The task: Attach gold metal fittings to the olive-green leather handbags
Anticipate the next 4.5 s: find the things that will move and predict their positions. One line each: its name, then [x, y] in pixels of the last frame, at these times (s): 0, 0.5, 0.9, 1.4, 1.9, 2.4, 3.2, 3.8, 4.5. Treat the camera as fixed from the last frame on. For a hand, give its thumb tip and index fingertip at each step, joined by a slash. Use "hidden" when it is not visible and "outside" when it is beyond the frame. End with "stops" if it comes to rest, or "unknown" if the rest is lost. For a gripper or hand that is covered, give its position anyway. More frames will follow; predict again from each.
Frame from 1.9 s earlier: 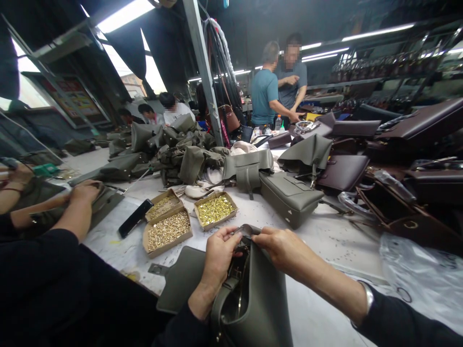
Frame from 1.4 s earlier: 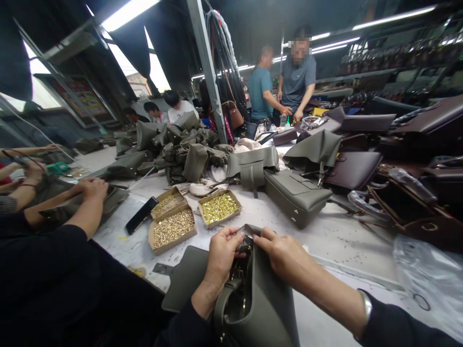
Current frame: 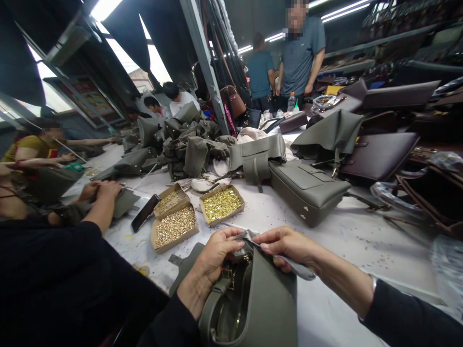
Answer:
olive-green leather handbag: [250, 297] [248, 298] [249, 304] [250, 305] [253, 295] [251, 299] [249, 305] [250, 308] [248, 310]
pointed metal tool with wrapped handle: [291, 262] [299, 275] [295, 272] [291, 268] [286, 265] [296, 270] hidden hidden hidden
left hand: [248, 245]/[245, 236] [244, 247]/[241, 236] [243, 249]/[242, 241] [242, 250]/[238, 242] [241, 251]/[238, 242] stops
right hand: [261, 251]/[251, 245] [260, 258]/[248, 250] [262, 257]/[249, 261] [256, 255]/[246, 259] [258, 256]/[244, 251] [261, 258]/[248, 258] [261, 262]/[250, 271] [269, 269]/[247, 264] [266, 270]/[244, 267]

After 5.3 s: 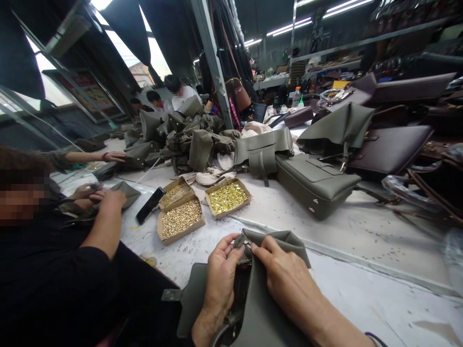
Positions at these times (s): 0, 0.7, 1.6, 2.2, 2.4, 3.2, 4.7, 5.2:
olive-green leather handbag: [255, 304] [264, 296] [264, 289] [258, 287] [246, 294] [257, 305] [285, 292] [290, 298]
pointed metal tool with wrapped handle: hidden [294, 276] [290, 279] [302, 257] [284, 219] hidden hidden [234, 228]
left hand: [247, 244]/[240, 237] [246, 244]/[242, 239] [244, 243]/[238, 238] [235, 244]/[231, 236] [223, 262]/[221, 248] [254, 237]/[257, 220] [276, 234]/[272, 226] [275, 235]/[276, 224]
right hand: [273, 262]/[250, 248] [262, 251]/[251, 248] [257, 254]/[247, 247] [269, 229]/[261, 223] [256, 208]/[254, 203] [255, 252]/[244, 219] [285, 244]/[276, 226] [286, 237]/[275, 226]

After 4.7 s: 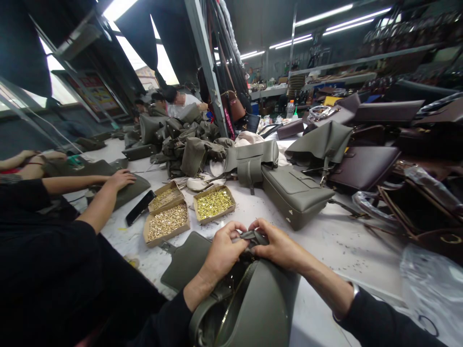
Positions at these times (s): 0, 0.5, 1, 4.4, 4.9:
olive-green leather handbag: [250, 297] [253, 302] [247, 308] hidden hidden

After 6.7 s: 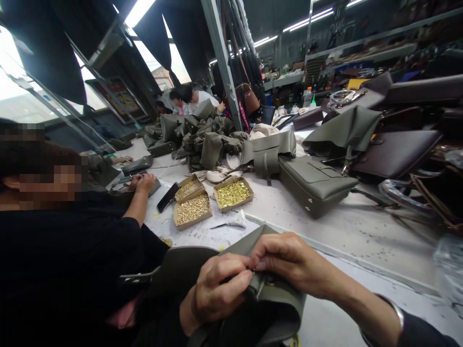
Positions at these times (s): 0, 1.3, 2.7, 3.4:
olive-green leather handbag: [250, 304] [245, 311] [241, 309] [241, 311]
small gold rivet: [254, 269] hidden [240, 273] [240, 268]
left hand: [247, 293]/[251, 283] [236, 292]/[241, 288] [235, 285]/[238, 283] [235, 284]/[237, 279]
right hand: [254, 266]/[254, 275] [244, 280]/[247, 280] [243, 273]/[242, 277] [242, 272]/[239, 275]

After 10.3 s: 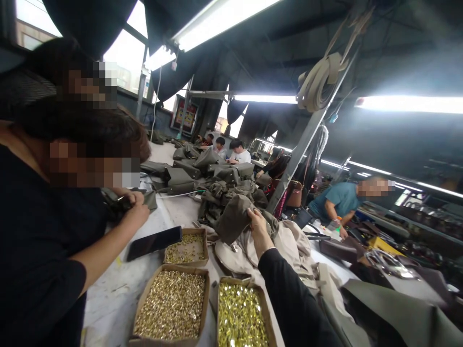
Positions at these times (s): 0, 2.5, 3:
left hand: [179, 197]/[190, 208] outside outside

